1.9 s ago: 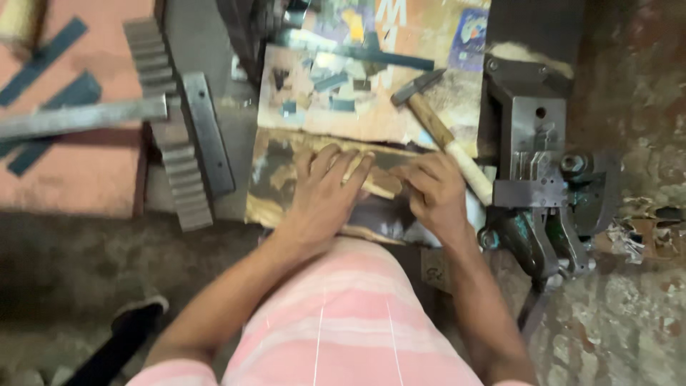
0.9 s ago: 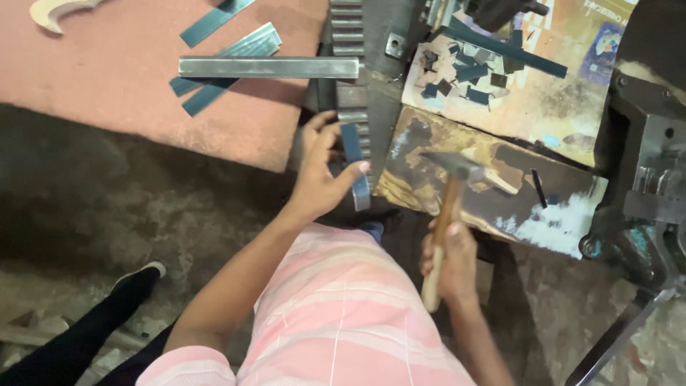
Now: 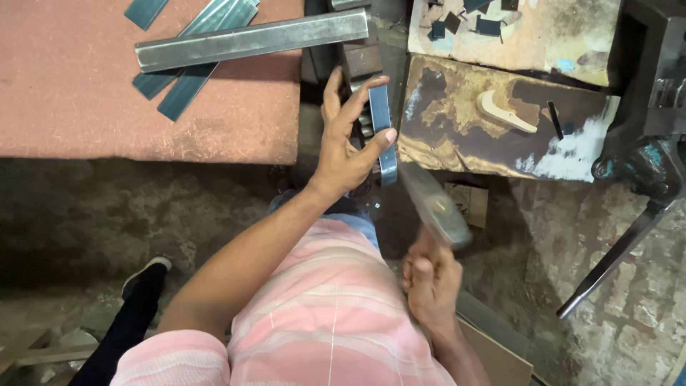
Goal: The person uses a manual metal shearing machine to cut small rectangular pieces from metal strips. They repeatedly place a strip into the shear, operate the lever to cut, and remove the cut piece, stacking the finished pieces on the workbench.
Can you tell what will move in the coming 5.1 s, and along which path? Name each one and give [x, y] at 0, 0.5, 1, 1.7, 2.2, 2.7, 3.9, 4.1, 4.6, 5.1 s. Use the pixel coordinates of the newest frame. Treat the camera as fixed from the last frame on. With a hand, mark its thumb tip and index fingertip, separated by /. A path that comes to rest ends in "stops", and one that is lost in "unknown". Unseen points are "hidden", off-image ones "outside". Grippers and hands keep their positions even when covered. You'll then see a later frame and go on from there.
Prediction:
hammer with wooden handle: [431, 238] [449, 259] [427, 230] [448, 266] [431, 235] [439, 217] [610, 86] stops
bent blue steel strip: [383, 131] [385, 131] [379, 134] [384, 135] [382, 140] [378, 144] [509, 131] [508, 126] [509, 129] [541, 130]
left hand: [393, 136]/[382, 85] [392, 136]/[382, 84] [391, 134]/[380, 83] [390, 139]/[380, 88] [391, 139]/[383, 88] [390, 143]/[380, 92] [491, 133]/[500, 79] [490, 135]/[505, 111] [493, 132]/[500, 119] [503, 142]/[528, 116]
right hand: [425, 259]/[414, 256] [446, 274]/[428, 265] [418, 252]/[407, 259] [446, 278]/[428, 276] [419, 249]/[407, 261] [437, 235]/[426, 250] [531, 140]/[531, 128] [529, 145]/[527, 131] [529, 141]/[530, 127] [550, 138]/[559, 123]

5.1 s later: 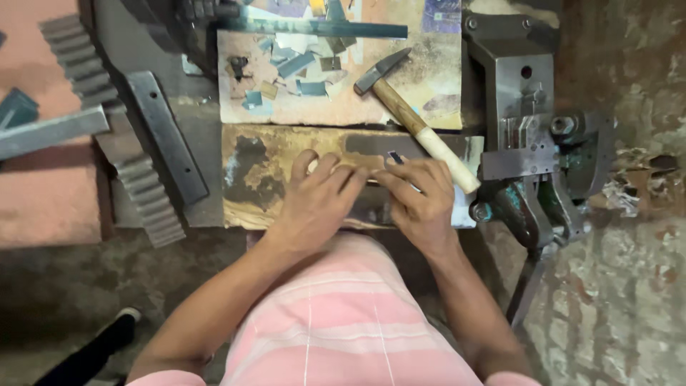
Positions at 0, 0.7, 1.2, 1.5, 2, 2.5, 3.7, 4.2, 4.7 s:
hammer with wooden handle: [420, 129] [408, 107] [281, 303] [263, 312] [266, 347] [256, 332] [399, 142] stops
bent blue steel strip: [372, 178] [135, 247] [155, 228] [167, 222] [174, 218] [175, 222] [341, 193] [356, 176] [356, 181]
curved pale wooden template: [345, 172] [325, 177] [325, 177] [325, 177] [325, 177] [325, 177] [325, 177] [340, 175] [344, 174]
left hand: [338, 195]/[355, 165] [141, 241]/[123, 226] [168, 228]/[126, 185] [178, 221]/[144, 177] [185, 219]/[156, 172] [186, 220]/[159, 174] [327, 216]/[336, 189] [337, 190]/[343, 150] [338, 183]/[342, 165]
right hand: [388, 184]/[381, 171] [393, 115]/[414, 126] [251, 351]/[267, 325] [235, 355]/[256, 331] [225, 378]/[250, 345] [226, 357]/[248, 342] [359, 217]/[349, 202] [383, 193]/[377, 182] [379, 190]/[375, 179]

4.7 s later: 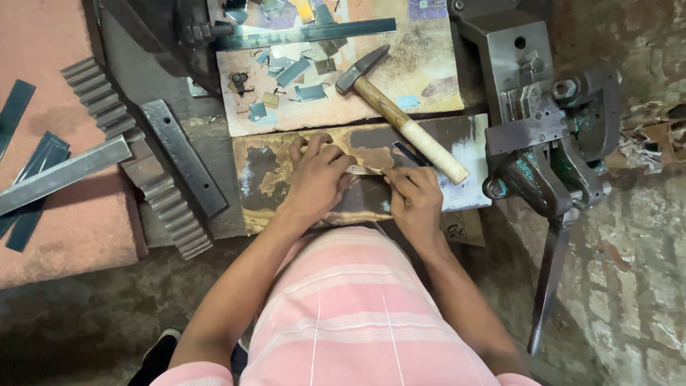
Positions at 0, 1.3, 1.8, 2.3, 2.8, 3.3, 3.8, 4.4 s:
bent blue steel strip: [370, 175] [539, 74] [516, 95] [521, 87] [526, 87] [462, 81] [378, 176] [366, 185]
curved pale wooden template: [357, 169] [366, 185] [366, 185] [366, 185] [366, 185] [366, 185] [366, 185] [358, 179]
left hand: [353, 179]/[354, 161] [504, 95]/[511, 78] [509, 96]/[513, 93] [502, 96]/[510, 88] [498, 98]/[515, 92] [430, 108]/[441, 88] [356, 185]/[363, 165] [349, 185]/[350, 176]
right hand: [394, 180]/[388, 170] [515, 313]/[534, 317] [518, 361]/[530, 370] [519, 362]/[532, 371] [513, 359]/[529, 366] [534, 310]/[558, 308] [446, 178]/[449, 153] [373, 189]/[372, 173]

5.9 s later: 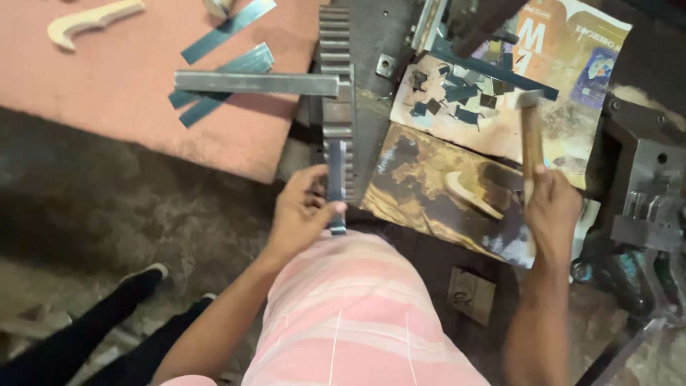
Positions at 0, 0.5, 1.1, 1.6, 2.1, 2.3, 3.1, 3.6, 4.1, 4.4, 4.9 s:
hammer with wooden handle: [533, 166] [404, 299] [386, 310] [477, 282] [544, 194] [541, 195] [541, 195] [541, 196] [522, 200] [406, 240] [380, 299]
bent blue steel strip: [337, 184] [357, 194] [363, 195] [334, 209] [478, 206] [484, 204] [484, 205] [445, 198] [305, 183] [311, 169] [327, 174]
left hand: [343, 206]/[331, 169] [357, 216]/[356, 161] [356, 216]/[358, 167] [332, 226]/[333, 172] [444, 215]/[488, 200] [473, 192]/[490, 182] [472, 198]/[471, 187] [444, 205]/[448, 193] [315, 179]/[295, 148] [320, 175]/[311, 130] [338, 177]/[332, 131]
right hand: [537, 165]/[535, 179] [378, 309]/[379, 294] [356, 301]/[370, 280] [449, 278]/[449, 289] [552, 201]/[556, 190] [506, 214]/[510, 203] [500, 213]/[507, 202] [549, 200]/[567, 182] [501, 215]/[501, 221] [373, 261]/[380, 266] [344, 308]/[348, 297]

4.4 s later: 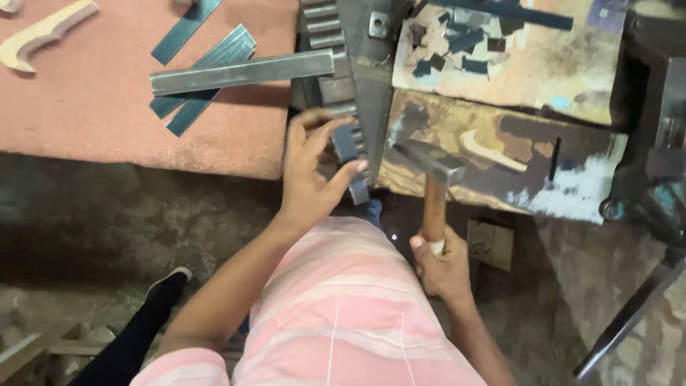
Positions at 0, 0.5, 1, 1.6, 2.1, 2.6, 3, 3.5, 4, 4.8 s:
hammer with wooden handle: [434, 212] [425, 274] [419, 274] [416, 293] [513, 233] [542, 128] [535, 134] stops
bent blue steel strip: [350, 163] [363, 164] [360, 163] [360, 163] [363, 199] [468, 220] [502, 162] [490, 169] [492, 167] [430, 185]
curved pale wooden template: [488, 153] [488, 153] [488, 153] [488, 153] [488, 153] [488, 153] [494, 159] [480, 163] [478, 163] [482, 155]
left hand: [359, 167]/[346, 124] [374, 165]/[362, 120] [371, 165]/[363, 119] [367, 165]/[359, 121] [371, 209]/[368, 173] [455, 230]/[462, 218] [487, 165]/[508, 128] [488, 168]/[485, 156] [485, 170]/[478, 155] [435, 204]/[427, 181]
right hand: [414, 240]/[421, 243] [404, 290]/[399, 279] [398, 296]/[393, 295] [389, 299]/[389, 300] [498, 233]/[510, 241] [556, 150]/[555, 135] [518, 175]/[514, 159] [491, 177]/[500, 159] [509, 168]/[514, 156] [522, 145]/[543, 111]

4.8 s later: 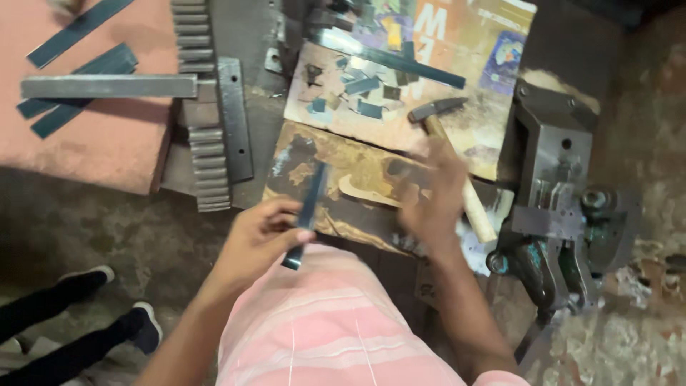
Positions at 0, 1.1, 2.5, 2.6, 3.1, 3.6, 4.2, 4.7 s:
hammer with wooden handle: [456, 169] [269, 280] [469, 179] stops
bent blue steel strip: [307, 214] [227, 195] [385, 197] [385, 199] [388, 203] [449, 211] [546, 185] [535, 183]
curved pale wooden template: [367, 194] [367, 194] [379, 199] [381, 201] [389, 197] [405, 201] [428, 207] [428, 207]
left hand: [307, 234]/[306, 210] [235, 217]/[217, 159] [364, 199]/[381, 181] [368, 208]/[375, 187] [373, 203]/[370, 192] [430, 211]/[426, 205] [522, 189]/[530, 181] [515, 181]/[525, 179]
right hand: [411, 182]/[427, 151] [244, 292]/[256, 290] [399, 207]/[402, 193] [405, 209]/[400, 200] [403, 213]/[410, 198] [477, 231]/[486, 220] outside outside

